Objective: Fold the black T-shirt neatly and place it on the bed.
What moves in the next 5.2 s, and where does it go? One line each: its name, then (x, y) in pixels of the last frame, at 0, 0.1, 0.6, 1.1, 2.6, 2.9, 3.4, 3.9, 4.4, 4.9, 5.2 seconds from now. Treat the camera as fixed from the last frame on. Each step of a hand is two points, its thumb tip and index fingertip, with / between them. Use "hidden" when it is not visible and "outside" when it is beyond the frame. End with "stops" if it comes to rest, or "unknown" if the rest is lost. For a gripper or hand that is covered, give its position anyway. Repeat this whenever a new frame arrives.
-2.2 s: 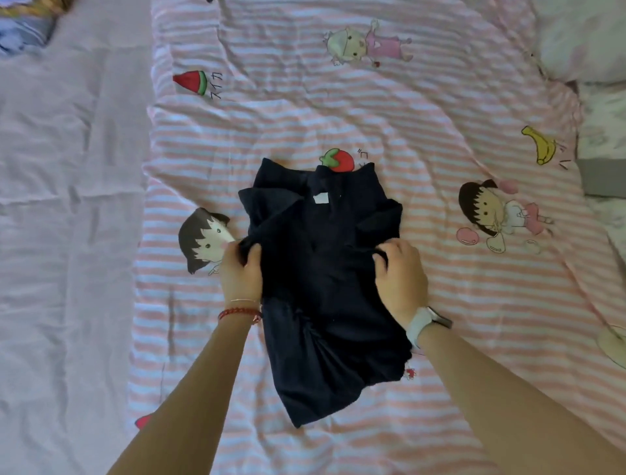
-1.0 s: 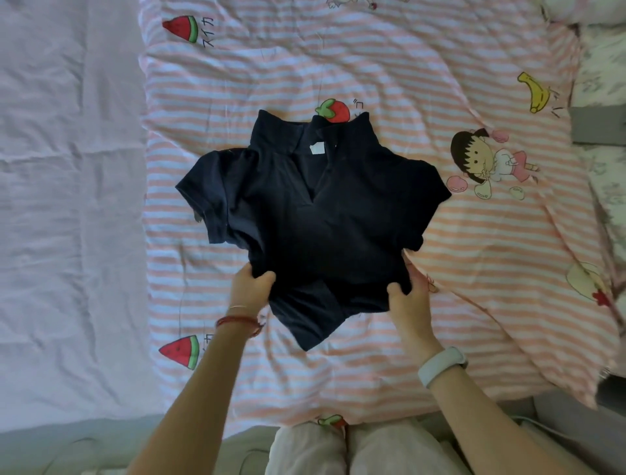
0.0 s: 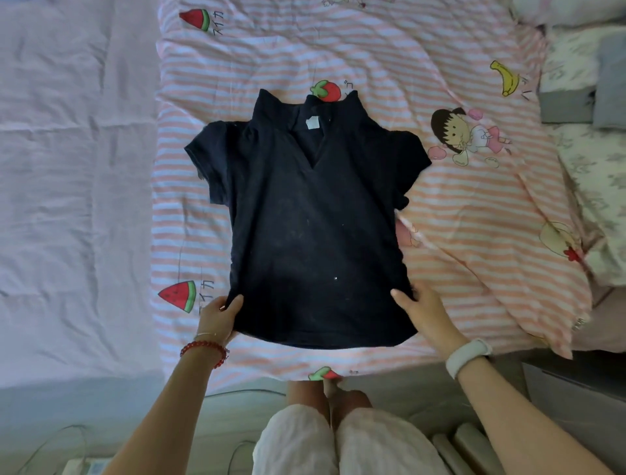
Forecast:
black collared T-shirt: (316, 223) (318, 239) (318, 244) (319, 242) (319, 232) (318, 229) (319, 279) (323, 287) (323, 274) (324, 237) (295, 234)
left hand: (239, 296)/(243, 300) (239, 314)/(239, 323) (227, 275)/(224, 277) (226, 174)/(216, 198) (278, 145)/(272, 134) (268, 150)/(257, 147) (235, 318)/(274, 311) (284, 291)/(293, 266) (265, 229)/(258, 229) (270, 219)/(242, 212) (258, 213)/(251, 211)
right hand: (392, 286)/(390, 281) (399, 304)/(396, 306) (409, 277)/(406, 284) (408, 165)/(414, 174) (349, 141)/(349, 122) (365, 154)/(364, 140) (408, 316)/(365, 302) (366, 288)/(356, 276) (374, 230)/(378, 217) (373, 217)/(394, 219) (305, 202)/(318, 179)

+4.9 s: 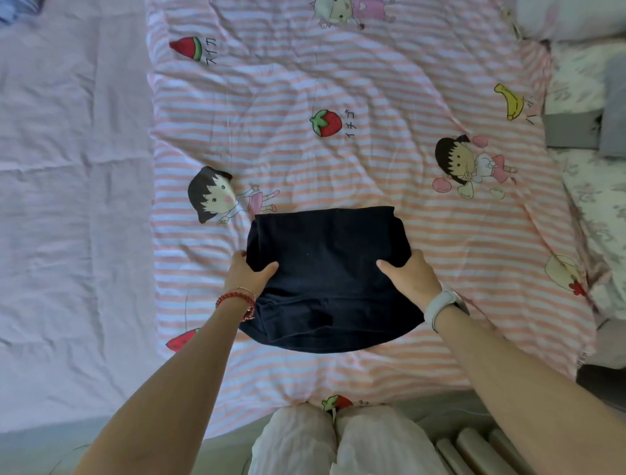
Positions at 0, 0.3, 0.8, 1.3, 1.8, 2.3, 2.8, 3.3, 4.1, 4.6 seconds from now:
black collared T-shirt: (330, 277) (301, 281) (292, 283) (290, 292) (248, 364) outside outside outside outside outside
left hand: (275, 262)/(245, 252) (263, 259)/(255, 254) (270, 276)/(258, 277) (257, 314)/(255, 318) (164, 373)/(163, 374) outside outside outside outside outside
right hand: (379, 259)/(400, 257) (312, 258)/(324, 230) (309, 274)/(298, 252) (275, 234)/(275, 223) (272, 299)/(271, 291) outside/(13, 474) outside outside outside outside

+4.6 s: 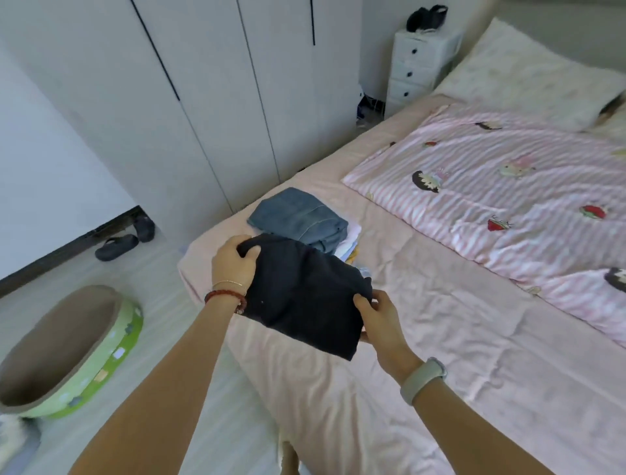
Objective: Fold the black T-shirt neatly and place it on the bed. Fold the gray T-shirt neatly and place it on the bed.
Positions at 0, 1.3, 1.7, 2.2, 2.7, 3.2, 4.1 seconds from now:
black collared T-shirt: (303, 292) (283, 184) hidden hidden hidden hidden hidden
left hand: (253, 245)/(249, 236) (323, 209)/(323, 196) outside unknown
right hand: (357, 294)/(357, 291) (368, 248)/(371, 240) outside unknown

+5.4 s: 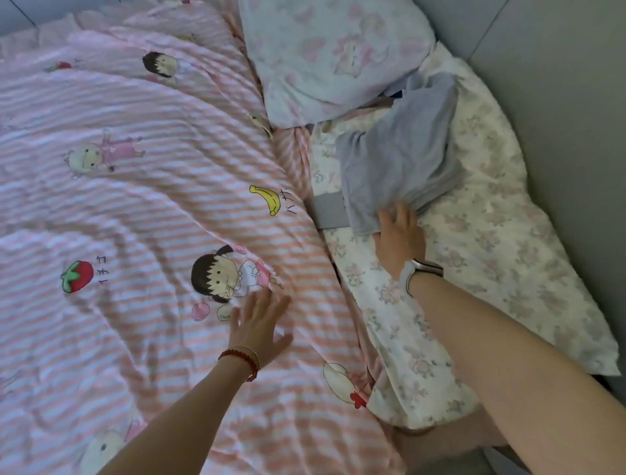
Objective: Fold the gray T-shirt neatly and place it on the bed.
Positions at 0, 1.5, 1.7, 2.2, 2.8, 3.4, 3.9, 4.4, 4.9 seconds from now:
gray T-shirt with dog print: (401, 157) outside hidden hidden outside (29, 385) outside (41, 425) (64, 409)

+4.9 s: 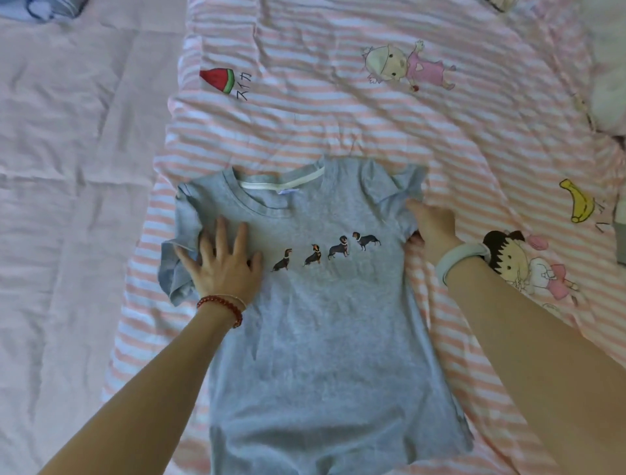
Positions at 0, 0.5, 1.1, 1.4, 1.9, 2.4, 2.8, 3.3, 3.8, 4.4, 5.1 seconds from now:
gray T-shirt with dog print: (318, 318) (310, 322) (307, 322) (312, 317) (317, 304) (321, 359) (323, 411) (330, 404) (329, 387) (330, 385) (275, 414)
left hand: (257, 251)/(243, 222) (209, 260)/(158, 235) (193, 224)/(182, 215) (248, 233)/(231, 200) (231, 190)/(210, 177) (227, 287)/(227, 276) outside/(258, 464) (243, 417)/(230, 392) (205, 331)/(201, 334) (349, 427)/(347, 376) (223, 427)/(223, 421)
right hand: (405, 203)/(410, 214) (342, 217)/(343, 203) (322, 228)/(327, 197) (334, 219)/(330, 192) (332, 181)/(338, 165) (382, 270)/(385, 264) (440, 424)/(408, 402) (435, 391)/(427, 378) (421, 284)/(421, 306) (406, 382)/(409, 338) (280, 376)/(266, 341)

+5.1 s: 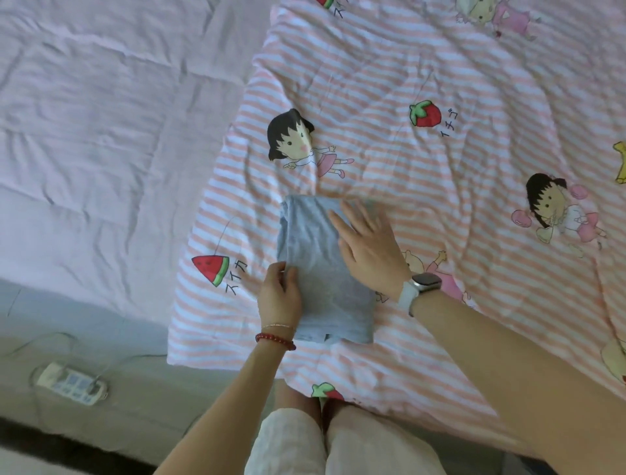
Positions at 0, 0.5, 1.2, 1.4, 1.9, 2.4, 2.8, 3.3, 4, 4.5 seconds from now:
gray T-shirt with dog print: (328, 269) (321, 272) (2, 332) outside outside outside outside outside outside outside
left hand: (288, 268)/(286, 267) (298, 287)/(293, 295) outside outside outside outside outside outside outside outside
right hand: (341, 236)/(333, 210) (296, 216)/(315, 208) (45, 237)/(28, 248) outside outside outside outside outside outside outside

